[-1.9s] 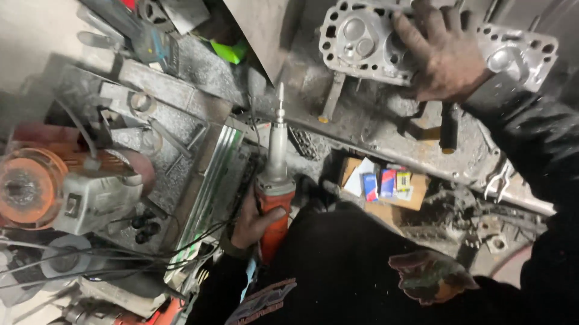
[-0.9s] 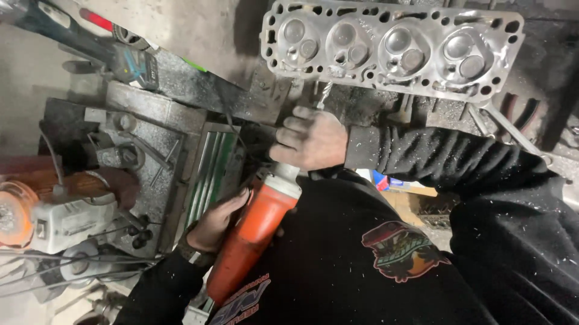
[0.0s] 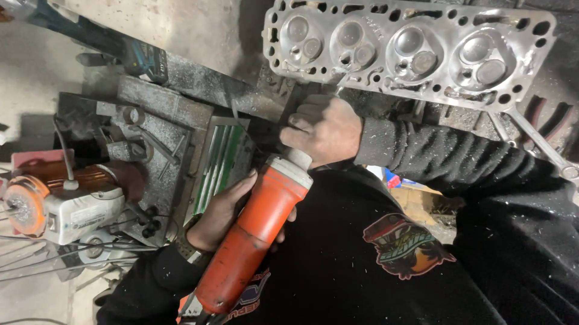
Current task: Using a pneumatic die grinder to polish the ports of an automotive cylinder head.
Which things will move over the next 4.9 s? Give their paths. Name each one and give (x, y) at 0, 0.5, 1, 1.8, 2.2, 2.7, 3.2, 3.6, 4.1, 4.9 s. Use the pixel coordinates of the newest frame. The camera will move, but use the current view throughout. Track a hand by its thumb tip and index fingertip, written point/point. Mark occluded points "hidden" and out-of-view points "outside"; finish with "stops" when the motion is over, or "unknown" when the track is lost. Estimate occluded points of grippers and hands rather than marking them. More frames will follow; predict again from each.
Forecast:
orange die grinder: (273, 200) (273, 198) (268, 192) (257, 182) (261, 182) (260, 185) (255, 181) (256, 182) (253, 186) (260, 189)
left hand: (253, 170)/(290, 195) (251, 169)/(287, 195) (248, 163)/(284, 193) (241, 150)/(270, 185) (243, 151)/(274, 188) (243, 152)/(273, 190) (238, 150)/(266, 189) (237, 153)/(265, 191) (234, 157)/(262, 193) (240, 159)/(270, 198)
right hand: (301, 159)/(291, 136) (305, 152)/(293, 135) (300, 152)/(292, 131) (287, 139)/(290, 121) (290, 137)/(288, 121) (285, 141)/(289, 125) (282, 141)/(283, 119) (276, 144)/(281, 117) (277, 148)/(280, 123) (285, 146)/(286, 125)

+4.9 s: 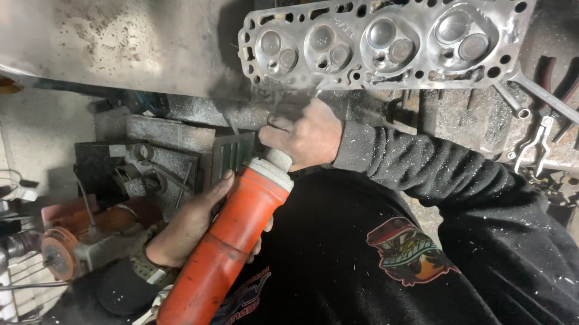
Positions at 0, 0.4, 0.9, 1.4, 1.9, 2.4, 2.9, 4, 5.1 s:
orange die grinder: (252, 201) (258, 206) (257, 210) (260, 207) (249, 205) (239, 200) (242, 201) (230, 200) (226, 191)
left hand: (228, 175)/(263, 209) (230, 180)/(272, 210) (232, 186)/(273, 212) (232, 183)/(276, 208) (224, 181)/(261, 206) (215, 172)/(251, 208) (219, 173)/(255, 202) (201, 171)/(225, 172) (204, 161)/(228, 167)
right hand: (273, 157)/(269, 136) (274, 162)/(270, 144) (277, 167)/(265, 146) (276, 164)/(264, 145) (266, 161)/(257, 141) (259, 156)/(256, 136) (263, 163)/(258, 137) (257, 153)/(258, 135) (257, 150)/(257, 130)

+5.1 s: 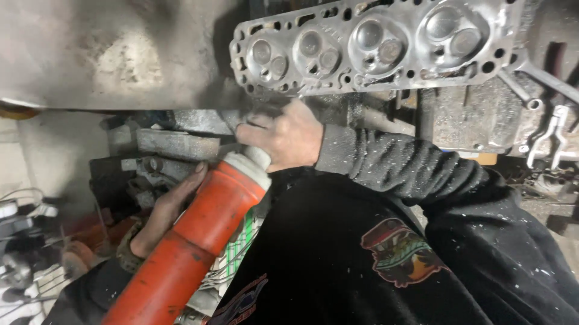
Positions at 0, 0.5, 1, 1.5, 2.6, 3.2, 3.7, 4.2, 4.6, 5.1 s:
orange die grinder: (223, 197) (228, 203) (232, 202) (230, 202) (231, 202) (202, 190) (199, 192) (204, 197) (211, 197) (214, 199)
left hand: (200, 169)/(224, 173) (200, 177)/(216, 176) (207, 176)/(239, 201) (204, 176)/(233, 186) (206, 172)/(225, 179) (177, 192)/(191, 155) (171, 158)/(204, 158) (185, 194)/(200, 163) (182, 183)/(201, 165) (190, 192)/(204, 164)
right hand: (249, 154)/(246, 135) (251, 160)/(244, 140) (252, 160)/(246, 141) (251, 160)/(243, 138) (252, 161)/(248, 139) (234, 157)/(239, 132) (229, 151)/(234, 131) (231, 158)/(235, 134) (236, 161)/(238, 136) (251, 159)/(240, 137)

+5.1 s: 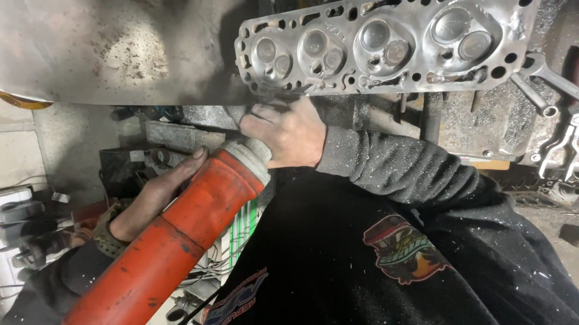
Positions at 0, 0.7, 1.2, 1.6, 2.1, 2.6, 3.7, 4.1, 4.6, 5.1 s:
orange die grinder: (217, 189) (214, 190) (217, 189) (221, 192) (226, 196) (228, 201) (226, 199) (238, 227) (248, 219) (246, 215)
left hand: (194, 181)/(208, 154) (190, 159)/(217, 155) (193, 172)/(213, 156) (200, 184)/(219, 164) (204, 164)/(223, 185) (205, 171)/(225, 183) (200, 180)/(224, 182) (212, 212)/(249, 222) (224, 205)/(265, 204) (222, 196)/(263, 207)
right hand: (256, 150)/(246, 127) (246, 151)/(242, 126) (245, 153)/(245, 126) (246, 152)/(248, 130) (256, 157)/(246, 133) (255, 158)/(245, 137) (255, 157)/(242, 136) (254, 168)/(242, 163) (260, 160)/(251, 158) (271, 167)/(244, 157)

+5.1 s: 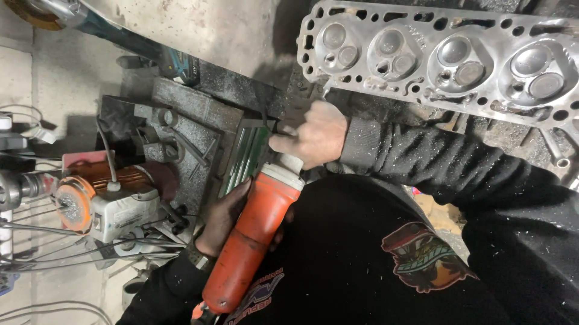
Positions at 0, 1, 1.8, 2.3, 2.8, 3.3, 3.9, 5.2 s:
orange die grinder: (267, 202) (268, 203) (263, 199) (261, 198) (253, 195) (245, 190) (248, 191) (253, 187)
left hand: (246, 179)/(285, 197) (247, 178)/(282, 197) (244, 176)/(281, 191) (242, 174)/(281, 191) (237, 169)/(274, 192) (229, 164)/(266, 188) (229, 169)/(258, 189) (230, 164)/(255, 168)
right hand: (299, 157)/(276, 142) (296, 153)/(279, 142) (290, 144)/(276, 139) (293, 147)/(279, 137) (294, 149)/(275, 135) (293, 146)/(269, 130) (289, 150)/(271, 133) (281, 141)/(276, 126)

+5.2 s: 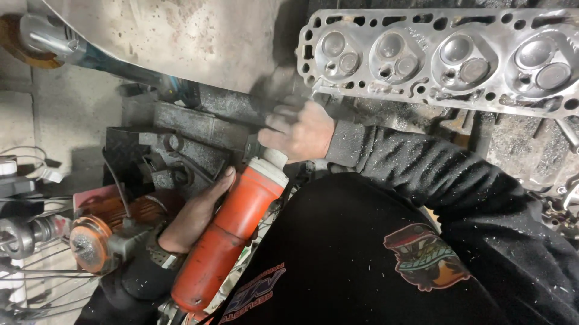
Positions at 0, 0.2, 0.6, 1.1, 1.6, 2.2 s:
orange die grinder: (250, 196) (247, 197) (246, 195) (251, 200) (254, 201) (264, 211)
left hand: (225, 175)/(251, 178) (225, 174)/(253, 178) (223, 171)/(250, 179) (226, 183)/(251, 181) (234, 178)/(261, 190) (251, 209)/(270, 191)
right hand: (274, 149)/(268, 135) (275, 144)/(270, 138) (272, 150)/(266, 138) (275, 157)/(268, 139) (279, 158)/(268, 143) (282, 154)/(276, 145)

